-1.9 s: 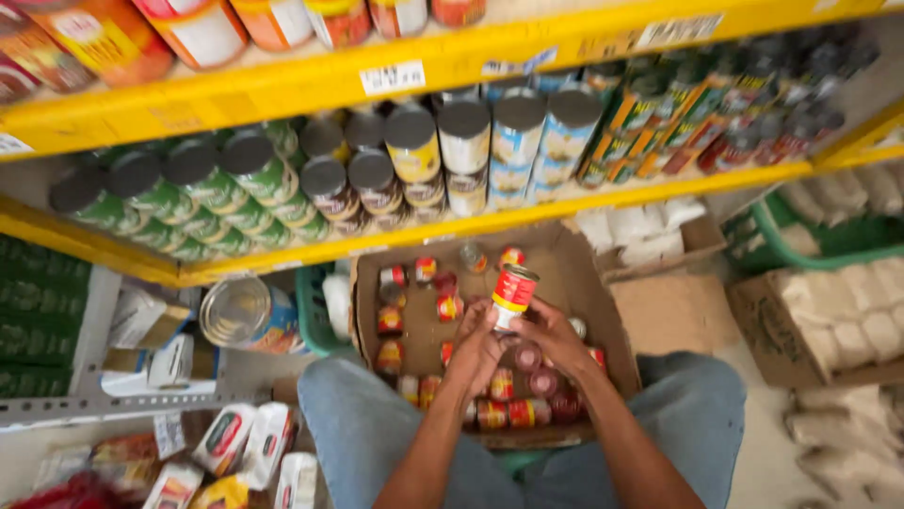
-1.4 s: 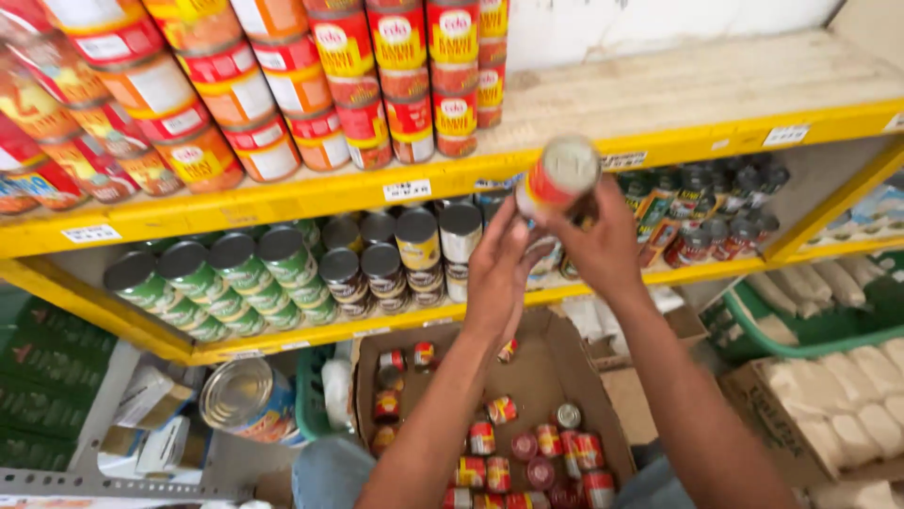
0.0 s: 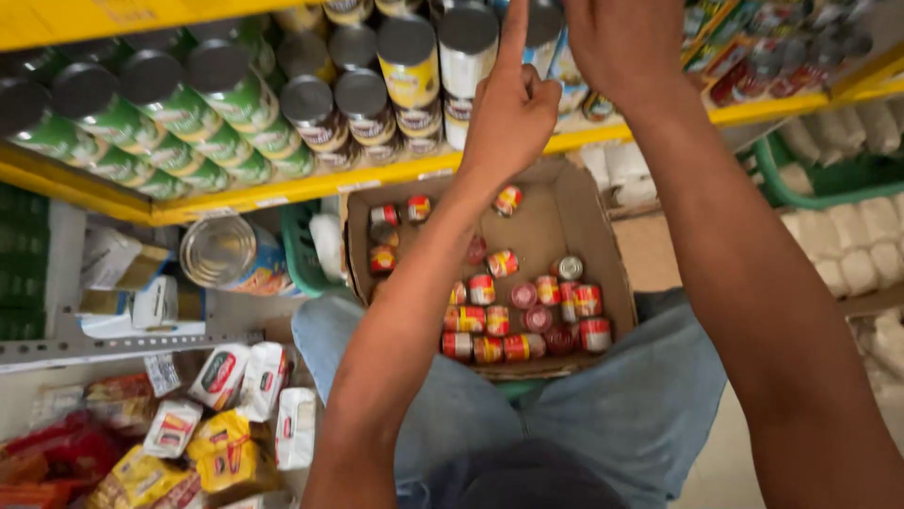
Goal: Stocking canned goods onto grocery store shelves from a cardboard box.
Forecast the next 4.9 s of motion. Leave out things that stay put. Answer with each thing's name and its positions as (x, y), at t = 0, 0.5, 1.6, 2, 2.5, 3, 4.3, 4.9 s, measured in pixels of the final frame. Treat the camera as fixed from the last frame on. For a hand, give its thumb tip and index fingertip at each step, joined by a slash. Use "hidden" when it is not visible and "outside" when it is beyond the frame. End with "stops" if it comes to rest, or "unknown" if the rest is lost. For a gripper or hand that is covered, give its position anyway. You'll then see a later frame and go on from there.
red and yellow Karne Norte can: (571, 301) (571, 301) (553, 292) (530, 259) (556, 178) outside outside outside
left hand: (545, 87)/outside (494, 246)/(460, 206) (508, 321)/(498, 277) (515, 300)/(508, 287) (545, 201)/(532, 177) outside outside (505, 237)/(494, 189)

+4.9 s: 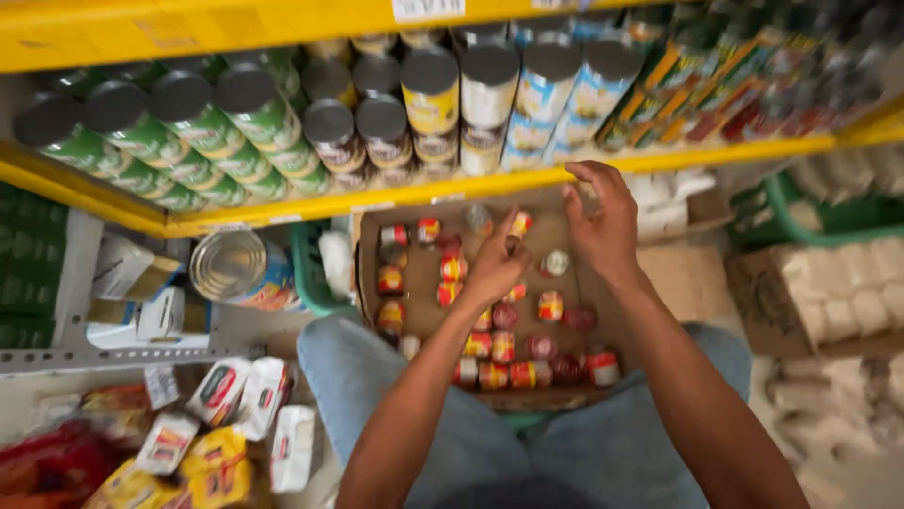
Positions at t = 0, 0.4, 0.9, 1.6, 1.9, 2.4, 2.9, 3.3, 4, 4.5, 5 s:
red and yellow Karne Norte can: (530, 373) (530, 373) (522, 373) (526, 328) (550, 282) (601, 186) outside outside hidden hidden hidden
left hand: (526, 255)/(516, 208) (479, 306)/(484, 295) (481, 322)/(483, 320) (497, 315)/(502, 323) (531, 306)/(538, 294) (567, 223)/(574, 211) outside outside outside (480, 233)/(488, 220) (453, 324)/(447, 316)
right hand: (568, 190)/(571, 167) (565, 259)/(563, 242) (524, 363)/(527, 357) (535, 352)/(540, 324) (543, 298)/(555, 271) (585, 223)/(605, 178) outside outside outside (546, 196)/(543, 181) (517, 259)/(515, 248)

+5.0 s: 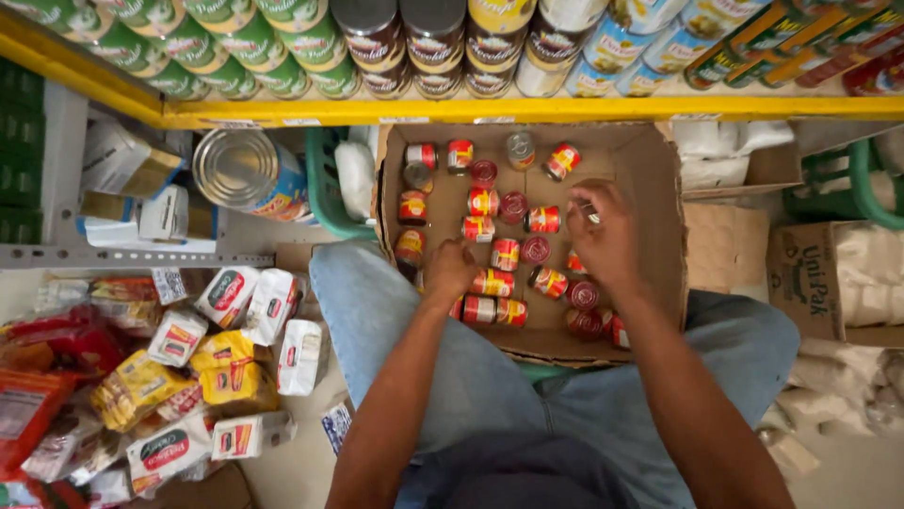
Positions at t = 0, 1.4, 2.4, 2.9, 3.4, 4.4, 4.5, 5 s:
red and yellow Karne Norte can: (492, 283) (523, 252) (702, 110) hidden hidden hidden hidden hidden
left hand: (476, 265)/(469, 255) (502, 249)/(505, 241) (637, 155)/(642, 136) unknown
right hand: (571, 206)/(572, 192) (562, 257)/(551, 255) (663, 149)/(707, 97) unknown

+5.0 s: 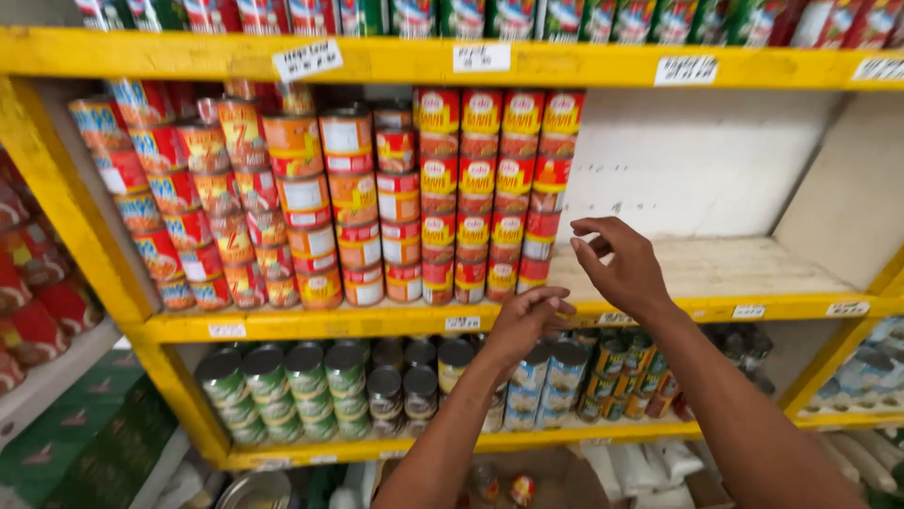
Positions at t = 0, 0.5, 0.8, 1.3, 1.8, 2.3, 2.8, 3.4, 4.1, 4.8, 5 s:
red and yellow Karne Norte can: hidden hidden outside outside outside outside outside outside outside (591, 266) (568, 266)
left hand: (554, 302)/(566, 296) (476, 500)/(479, 498) outside outside outside outside outside outside outside (587, 283)/(576, 277) (587, 279)/(571, 275)
right hand: (572, 246)/(574, 228) (542, 416)/(540, 405) (529, 507)/(527, 496) outside outside outside outside outside outside (587, 283)/(601, 276) (571, 279)/(573, 272)

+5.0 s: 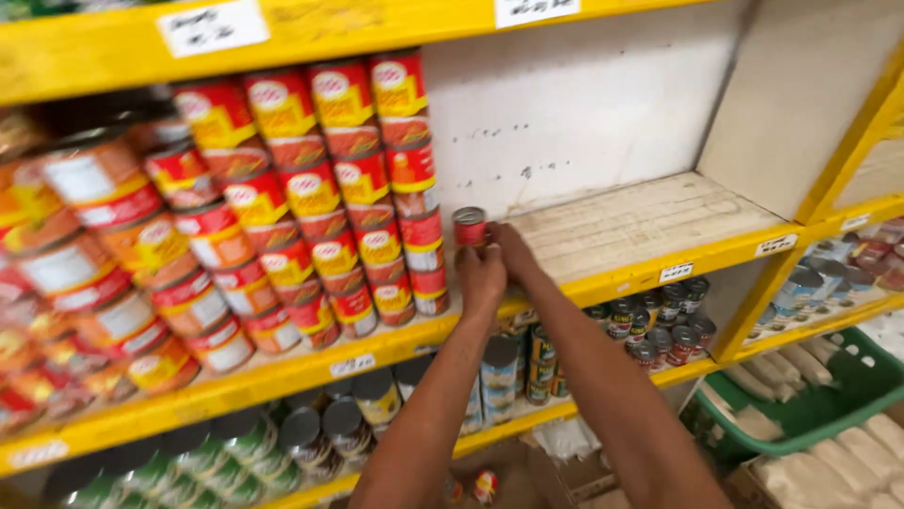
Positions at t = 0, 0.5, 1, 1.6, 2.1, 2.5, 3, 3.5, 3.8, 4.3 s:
red and yellow Karne Norte can: (470, 230) (438, 223) (429, 223) (433, 219) (434, 225) hidden hidden hidden hidden hidden
left hand: (492, 244)/(476, 241) (475, 237)/(450, 236) (453, 231)/(434, 232) (461, 231)/(453, 234) (478, 227)/(467, 220) (508, 302)/(495, 282) outside outside outside outside
right hand: (479, 244)/(481, 234) (458, 242)/(454, 237) (451, 249)/(450, 241) (454, 247)/(446, 239) (464, 235)/(459, 224) (488, 303)/(483, 276) (488, 467)/(496, 429) outside outside outside

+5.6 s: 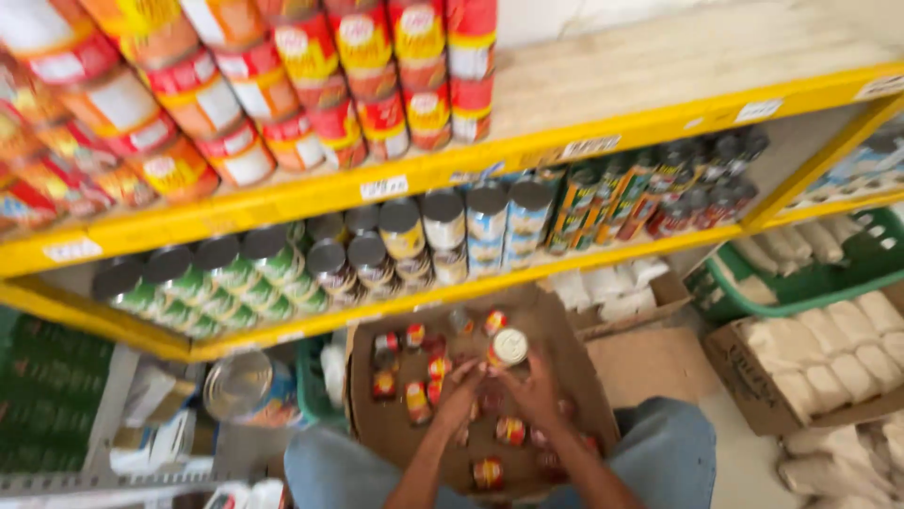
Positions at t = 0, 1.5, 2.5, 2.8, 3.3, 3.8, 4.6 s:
red and yellow Karne Norte can: (506, 349) outside hidden hidden hidden hidden hidden
left hand: (483, 366)/(492, 363) (526, 14)/(484, 21) (532, 18)/(491, 10) (574, 31)/(539, 1) (627, 157)/(608, 90) (441, 340)/(440, 331) (423, 424)/(420, 431)
right hand: (495, 368)/(510, 343) outside (498, 18)/outside (542, 33)/outside (583, 133)/(601, 84) (554, 248)/(567, 208) (465, 447)/(463, 424)

